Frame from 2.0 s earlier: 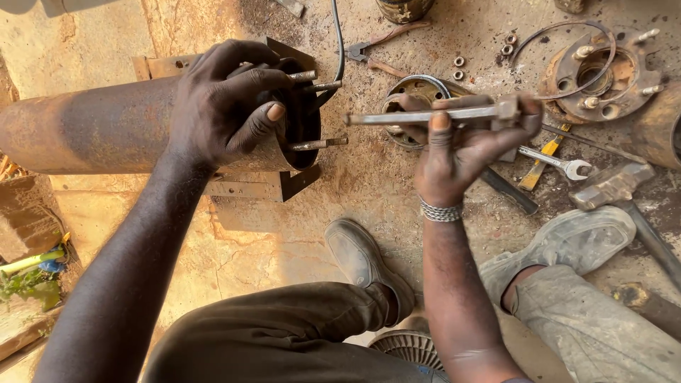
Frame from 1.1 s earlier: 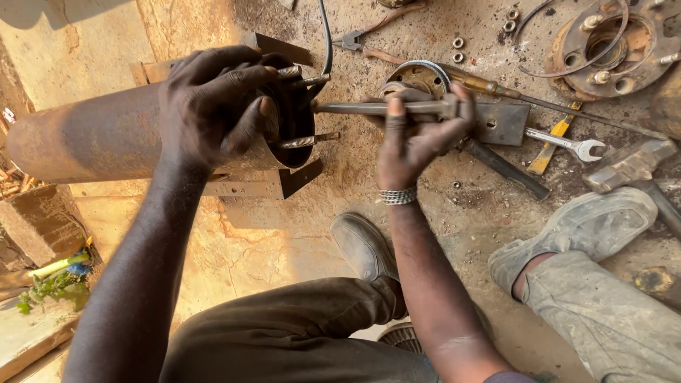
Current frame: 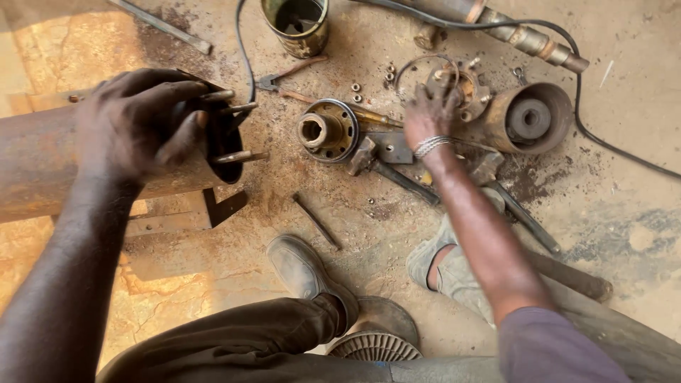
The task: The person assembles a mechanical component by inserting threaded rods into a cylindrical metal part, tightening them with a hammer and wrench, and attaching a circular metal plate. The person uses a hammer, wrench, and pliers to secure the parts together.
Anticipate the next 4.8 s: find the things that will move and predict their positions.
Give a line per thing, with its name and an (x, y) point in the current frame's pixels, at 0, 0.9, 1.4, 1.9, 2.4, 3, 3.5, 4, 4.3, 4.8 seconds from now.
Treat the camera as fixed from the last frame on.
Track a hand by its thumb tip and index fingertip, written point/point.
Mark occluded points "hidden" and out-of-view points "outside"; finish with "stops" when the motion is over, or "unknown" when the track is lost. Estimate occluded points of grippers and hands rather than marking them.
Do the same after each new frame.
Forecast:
rusty metal cylinder with threaded studs: (75, 160) (25, 168) (16, 163) (14, 168) (14, 169) (12, 174) (28, 167) stops
thin brown sealing ring: (427, 82) (355, 133) (266, 121) (255, 130) (225, 117) (220, 117) (224, 106) (226, 102) (228, 100) (235, 110)
left hand: (202, 106)/(199, 84) (139, 77)/(92, 30) (137, 75)/(139, 62) (138, 71)/(142, 66) (146, 65)/(148, 68) (217, 127)/(183, 77) (222, 143)/(202, 67) (223, 150)/(220, 93) (219, 142)/(215, 96) (221, 154)/(213, 97)
right hand: (409, 121)/(407, 104) (360, 105)/(352, 113) (276, 126)/(269, 126) (284, 167)/(279, 164) (265, 156)/(264, 146) (244, 161)/(235, 152) (235, 145)/(228, 113) (234, 150)/(225, 131) (237, 137)/(221, 125) (250, 117)/(249, 110)

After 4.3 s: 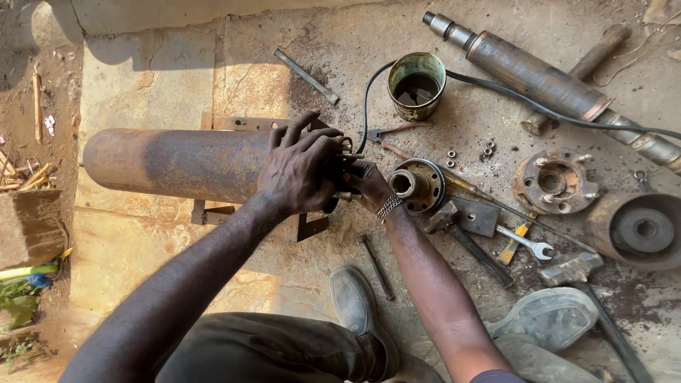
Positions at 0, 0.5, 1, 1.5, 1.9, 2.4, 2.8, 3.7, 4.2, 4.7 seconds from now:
left hand: (329, 179)/(338, 144) (328, 189)/(336, 145) (328, 197)/(341, 148) (338, 194)/(339, 151) (330, 209)/(342, 155) (324, 214)/(329, 175) (326, 216)/(325, 193) (321, 212)/(322, 199) (324, 210)/(326, 195) (348, 197)/(358, 151)
right hand: (341, 175)/(331, 162) (355, 161)/(356, 155) (355, 154)/(343, 152) (345, 151)/(345, 144) (344, 147)/(343, 141) (338, 151)/(336, 144) (331, 150)/(341, 146) (323, 218)/(323, 205) (317, 219)/(310, 195) (343, 212)/(360, 190)

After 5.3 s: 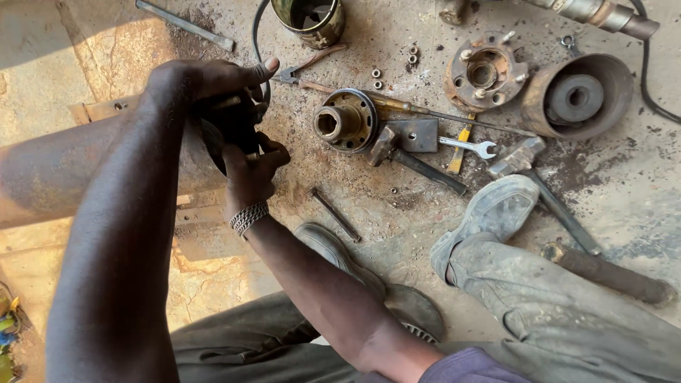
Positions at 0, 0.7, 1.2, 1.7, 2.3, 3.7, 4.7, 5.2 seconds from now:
yellow flat chisel: (462, 146) (462, 146) (460, 144) (363, 142) (295, 117) (277, 122) (282, 173) (310, 147)
black power cable: (256, 43) (256, 43) (256, 43) (256, 43) (256, 43) (256, 43) (243, 51) (200, 64)
silver open-end wrench: (467, 146) (467, 146) (477, 129) (469, 125) stops
left hand: (271, 67)/(254, 100) (165, 114)/(163, 102) (167, 119)/(166, 106) (169, 118)/(167, 107) (155, 125)/(160, 112) (158, 127)/(163, 116) (264, 100)/(237, 103) (235, 83)/(226, 87)
right hand: (227, 148)/(260, 136) (411, 161)/(425, 163) (452, 151)/(488, 131) (388, 155)/(376, 151) (320, 129)/(374, 104) (291, 133)/(330, 104) (261, 150)/(274, 154) (306, 145)/(333, 103)

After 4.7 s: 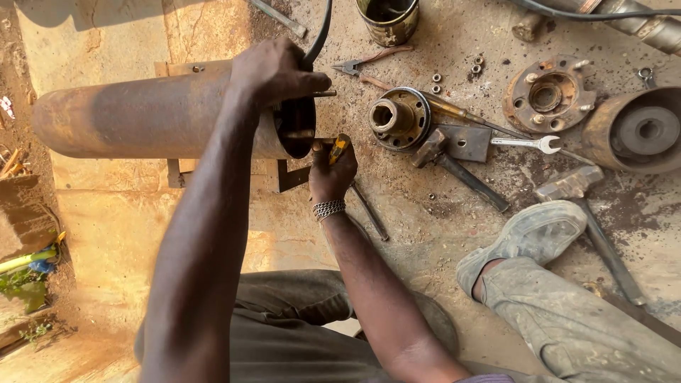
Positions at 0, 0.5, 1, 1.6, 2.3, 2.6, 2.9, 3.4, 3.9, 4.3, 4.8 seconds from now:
rusty metal cylinder with threaded studs: (170, 115) (175, 108) (187, 85) (186, 96) (169, 115) (156, 116) (169, 114) (156, 113) (164, 107) (167, 105) (161, 110)
yellow flat chisel: (337, 150) (368, 141) (348, 117) (346, 110) (340, 137) (340, 190) (353, 153) (351, 163) (352, 88) (350, 94) (380, 133)
black power cable: (322, 32) (286, 34) (276, 12) (284, 31) (311, 28) stops
left hand: (330, 83)/(303, 83) (309, 60)/(298, 64) (298, 54)/(280, 15) (299, 54)/(275, 24) (337, 106)/(311, 68) (311, 104)/(345, 35) (314, 147)/(300, 58) (317, 110)/(322, 46) (242, 67)/(255, 65) (243, 63)/(253, 64) (251, 62)/(257, 62)
right hand: (314, 132)/(324, 138) (356, 135)/(389, 100) (345, 128)/(387, 118) (342, 117)/(377, 98) (357, 110)/(328, 103) (325, 201)/(305, 174) (341, 150)/(339, 117) (341, 151)/(340, 141) (361, 93)/(399, 76) (351, 103)/(382, 87) (372, 133)/(387, 112)

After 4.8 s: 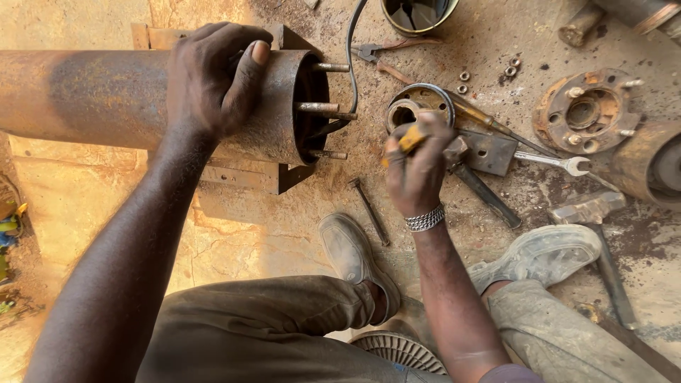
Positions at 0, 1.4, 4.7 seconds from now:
rusty metal cylinder with threaded studs: (144, 99) (137, 98) (133, 121)
yellow flat chisel: (404, 144) (395, 182) (395, 182)
black power cable: (350, 37) outside hidden
left hand: (261, 47)/(265, 43) (329, 22)/(315, 35) outside
right hand: (389, 135)/(410, 115) (368, 26)/(345, 40) (562, 199)/(564, 205)

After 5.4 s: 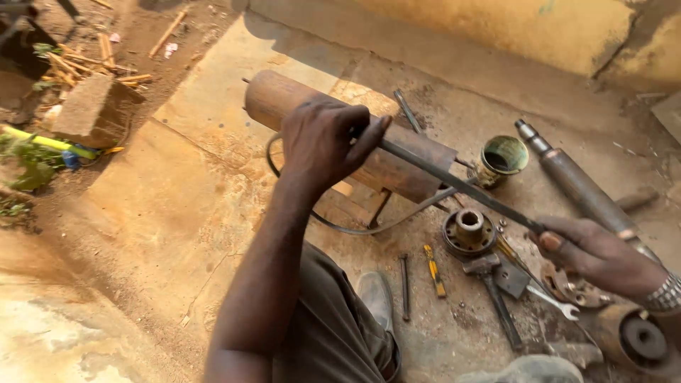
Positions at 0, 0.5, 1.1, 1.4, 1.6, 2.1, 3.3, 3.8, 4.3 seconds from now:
black power cable: (447, 178) (453, 222) (408, 128) (418, 111) (432, 97) outside (551, 201) (647, 244) (529, 198)
round flanged metal hub: (469, 231) (469, 231) (485, 235) (477, 226) (552, 230) outside (601, 323) (553, 299) (576, 319)
left hand: (393, 129)/(362, 146) (419, 173)/(395, 192) (358, 132)/(355, 145) (380, 111)/(366, 142) (404, 104)/(389, 137) (608, 260)/(592, 285) (526, 233)/(526, 245) (603, 264)/(599, 271) (520, 239)/(516, 251)
right hand: (535, 237)/(536, 245) (538, 227)/(542, 239) (463, 246)/(479, 234) (472, 245)/(494, 229) (544, 247)/(571, 237) outside (553, 325)/(563, 302) (519, 328)/(556, 309) (529, 348)/(546, 328)

